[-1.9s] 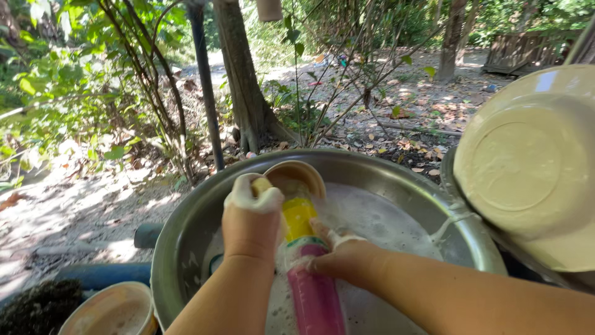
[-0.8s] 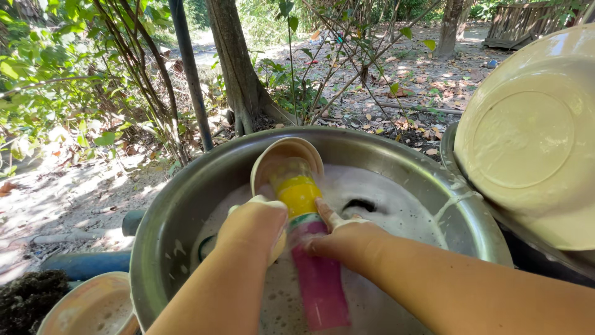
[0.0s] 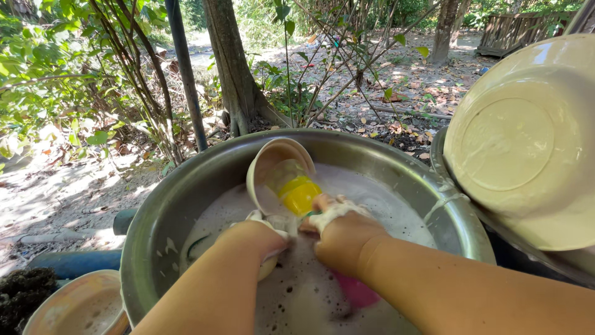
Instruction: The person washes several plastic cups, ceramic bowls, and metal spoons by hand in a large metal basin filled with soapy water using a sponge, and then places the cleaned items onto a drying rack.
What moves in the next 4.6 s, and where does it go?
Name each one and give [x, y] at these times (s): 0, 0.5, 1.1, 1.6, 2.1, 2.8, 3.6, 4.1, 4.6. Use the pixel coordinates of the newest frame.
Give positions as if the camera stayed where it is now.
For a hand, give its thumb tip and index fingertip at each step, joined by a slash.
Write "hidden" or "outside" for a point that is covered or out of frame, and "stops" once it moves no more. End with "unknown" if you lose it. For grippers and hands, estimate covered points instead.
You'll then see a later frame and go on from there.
yellow sponge: [268, 266] [273, 258] [248, 224] [268, 112] [293, 96] [288, 78] [281, 91] [233, 33] [296, 41]
clear drinking glass: hidden [287, 266] [293, 199] [312, 172] [336, 115] [335, 105] [338, 75] [319, 73] [348, 35]
pink plastic cup: [353, 284] [360, 276] [361, 234] stops
yellow plastic cup: [300, 196] [304, 194] hidden hidden [324, 177] stops
nested purple and teal cups: [313, 219] [322, 210] hidden hidden [334, 222] stops
nested clear and lime cups: [287, 176] [288, 174] hidden hidden hidden hidden [299, 162] stops
left hand: [290, 241]/[262, 220] [302, 230]/[278, 221] [266, 168]/[282, 187] [303, 143]/[290, 125] [283, 50]/[292, 76] [282, 31]/[291, 65] [280, 49]/[280, 52] [278, 12]/[275, 13] [261, 8]/outside
right hand: [324, 245]/[303, 231] [332, 235]/[306, 224] [318, 175]/[274, 200] [312, 147]/[289, 162] [372, 95]/[290, 115] [372, 83]/[296, 104] [335, 62]/[332, 96] [317, 38]/[310, 60] outside/[306, 30]

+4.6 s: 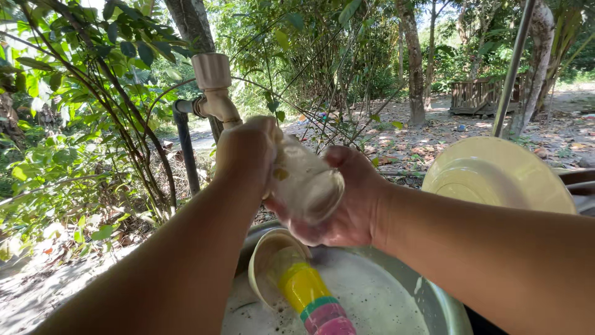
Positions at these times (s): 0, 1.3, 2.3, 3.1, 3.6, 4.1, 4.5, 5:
yellow sponge: [278, 167] [308, 195] [276, 152] [307, 143] [304, 176] [301, 179] [300, 181] [434, 92]
clear drinking glass: [307, 182] [342, 179] [323, 207] [335, 184] [328, 192] [367, 199] [345, 197] [566, 105]
left hand: [252, 151]/[258, 140] [294, 149]/[304, 144] [291, 152]/[295, 155] [295, 122]/[309, 139] [305, 132]/[309, 148] [319, 169]/[320, 169] [321, 180]/[318, 179] [462, 100]/[443, 102]
right hand: [322, 163]/[280, 179] [350, 145]/[338, 155] [317, 177]/[306, 171] [357, 164]/[306, 172] [342, 169]/[321, 185] [350, 176]/[347, 193] [356, 169]/[341, 187] [565, 85]/[550, 78]

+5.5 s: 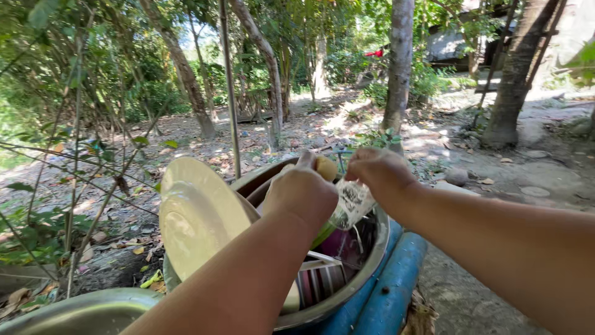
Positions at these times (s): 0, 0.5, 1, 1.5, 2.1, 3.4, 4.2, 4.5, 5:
yellow sponge: [324, 168] [328, 206] [323, 204] [323, 200] [159, 140] outside outside outside outside
clear drinking glass: [350, 203] [346, 252] [351, 248] [351, 244] [316, 265] hidden hidden hidden hidden
left hand: [322, 183]/[312, 155] [325, 225]/[315, 204] [329, 230]/[318, 210] [334, 225]/[319, 209] [118, 94]/[127, 93] outside outside outside outside
right hand: [349, 172]/[351, 177] [336, 222]/[337, 221] [337, 222]/[337, 214] [351, 212]/[350, 203] [172, 102]/[172, 86] outside outside outside outside

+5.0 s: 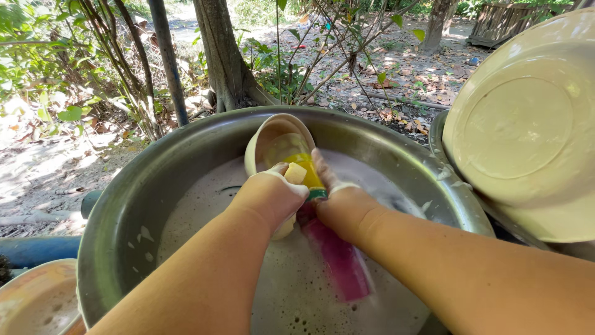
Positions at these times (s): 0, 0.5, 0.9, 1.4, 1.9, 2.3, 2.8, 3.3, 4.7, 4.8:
yellow sponge: [294, 179] [291, 171] [286, 207] [282, 201] [295, 201] [291, 175] [257, 158] [366, 39] [323, 57] [335, 60]
pink plastic cup: [340, 261] [343, 256] [350, 247] [354, 202] [392, 172] [433, 184] [452, 169] [400, 157] [382, 71] [383, 72]
yellow plastic cup: [307, 174] [312, 171] [304, 170] [294, 159] [319, 162] [404, 215] stops
nested purple and teal cups: [313, 207] [319, 196] [318, 191] [304, 175] [339, 200] [371, 181] [307, 224] stops
nested clear and lime cups: [290, 148] [293, 148] [286, 154] [282, 150] [291, 149] [301, 148] [322, 146] stops
left hand: [301, 194]/[291, 168] [299, 181]/[284, 157] [309, 182]/[300, 176] [290, 157]/[297, 177] [320, 173]/[314, 187] [349, 140]/[337, 159] [446, 30]/[414, 67] [406, 18]/[391, 62] outside/[352, 11] outside/[364, 15]
right hand: [304, 209]/[318, 149] [312, 216]/[330, 161] [311, 193]/[328, 161] [330, 167]/[318, 187] [363, 173]/[348, 195] [413, 142]/[379, 197] [431, 116]/[397, 152] [431, 99]/[367, 114] [430, 9]/[392, 30] [422, 10]/[388, 29]

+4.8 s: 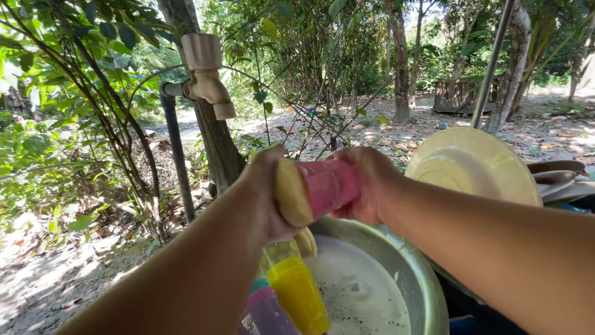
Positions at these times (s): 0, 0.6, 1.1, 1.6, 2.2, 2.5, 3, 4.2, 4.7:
yellow sponge: [291, 193] [256, 154] [290, 154] [299, 161] [279, 139] [294, 180] hidden [589, 117] [586, 132]
pink plastic cup: [327, 187] [307, 197] [328, 217] [316, 222] [316, 177] [325, 181] [320, 201] outside [561, 236]
left hand: [284, 149]/[304, 166] [284, 172]/[280, 171] [304, 178]/[312, 145] [295, 163]/[297, 163] [271, 134]/[282, 131] [287, 140]/[329, 159] [305, 205]/[308, 194] outside/[582, 85] outside/[583, 103]
right hand: [341, 153]/[326, 161] [318, 189]/[326, 213] [311, 182]/[302, 171] [327, 209]/[303, 215] [345, 160]/[316, 173] [347, 142]/[332, 149] [330, 186]/[320, 204] outside [582, 291]/[559, 262]

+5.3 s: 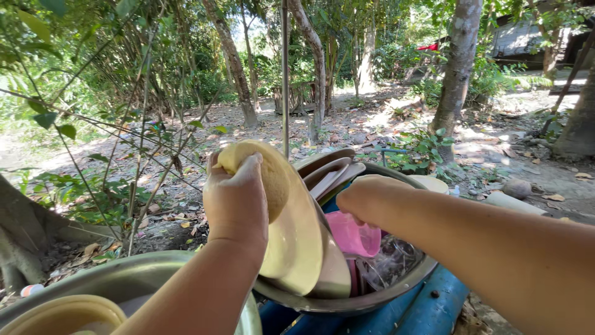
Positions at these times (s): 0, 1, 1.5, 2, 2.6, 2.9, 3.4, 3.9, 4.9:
yellow sponge: [258, 174] outside outside outside outside outside outside outside outside
pink plastic cup: [353, 234] [298, 257] stops
left hand: [250, 157]/[240, 146] outside outside outside outside outside outside/[3, 271] outside [3, 334]/[16, 322]
right hand: [349, 207]/[359, 220] [187, 314]/[158, 315] outside/[128, 310] outside [80, 309]/outside [63, 306]/outside [18, 310]/outside [54, 282]/outside [41, 298]/[43, 328]

